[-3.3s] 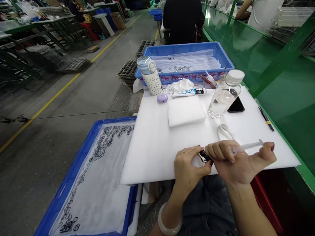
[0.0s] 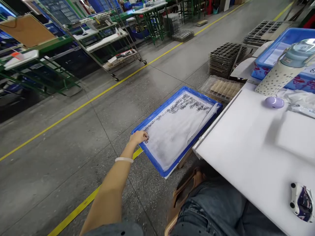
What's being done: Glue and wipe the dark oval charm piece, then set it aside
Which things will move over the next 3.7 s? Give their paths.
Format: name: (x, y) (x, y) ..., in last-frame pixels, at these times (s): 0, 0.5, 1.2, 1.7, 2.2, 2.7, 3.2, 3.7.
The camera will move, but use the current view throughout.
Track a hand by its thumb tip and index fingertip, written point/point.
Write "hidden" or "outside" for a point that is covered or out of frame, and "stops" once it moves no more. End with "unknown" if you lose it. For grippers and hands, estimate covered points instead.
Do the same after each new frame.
tiny black ring trim: (147, 138) (151, 135) (188, 144) (243, 157) (267, 172) (307, 197) outside outside
left hand: (149, 137)/(147, 136) (150, 134)/(150, 135) (240, 150)/(244, 155) (237, 148)/(251, 154) (251, 155)/(246, 157) (273, 166)/(284, 176) outside outside

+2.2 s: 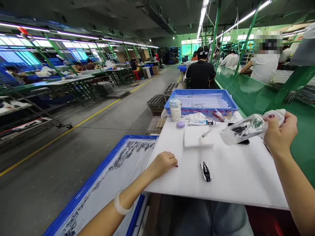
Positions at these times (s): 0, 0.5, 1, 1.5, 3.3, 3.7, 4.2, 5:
small white wiping cloth: (257, 123) (259, 128) (218, 170) (219, 189) (246, 178) (220, 171) (215, 172) (215, 175)
tiny black ring trim: (182, 167) (194, 167) (209, 167) (209, 167) (201, 175) hidden hidden hidden
left hand: (176, 162)/(176, 166) (178, 162)/(184, 163) (209, 171)/(211, 164) (211, 168)/(213, 165) (200, 176)/(201, 172) (207, 175)/(208, 171) (203, 175)/(204, 166) (210, 182)/(207, 168)

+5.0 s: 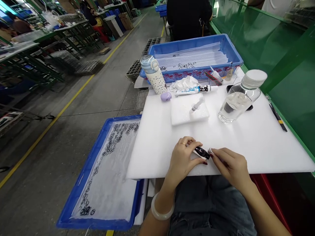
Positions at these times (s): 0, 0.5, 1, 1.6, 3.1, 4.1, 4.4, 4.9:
dark oval charm piece with white sides: (202, 153) (197, 154) (198, 153) (197, 153) (197, 154) (198, 152) (198, 153) (221, 144)
small white wiping cloth: (211, 152) (207, 156) (207, 154) (206, 154) (234, 138) stops
left hand: (205, 159)/(202, 145) (200, 156)/(200, 145) (200, 154)/(200, 146) (200, 154)/(200, 146) (199, 154)/(199, 147) (196, 152)/(200, 145) (196, 153)/(200, 146) (190, 153)/(194, 143)
right hand: (214, 155)/(210, 152) (212, 160)/(206, 156) (212, 157)/(206, 152) (210, 157)/(205, 153) (208, 154)/(204, 151) (206, 157)/(203, 150) (208, 157)/(204, 153) (225, 146)/(224, 128)

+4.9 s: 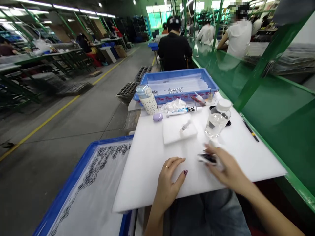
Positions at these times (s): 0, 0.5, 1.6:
dark oval charm piece with white sides: (208, 158) outside hidden
left hand: (183, 170)/(186, 160) (183, 167)/(184, 156) (172, 140)/(165, 123)
right hand: (213, 160)/(210, 143) (252, 134)/(252, 128) (199, 134)/(202, 137)

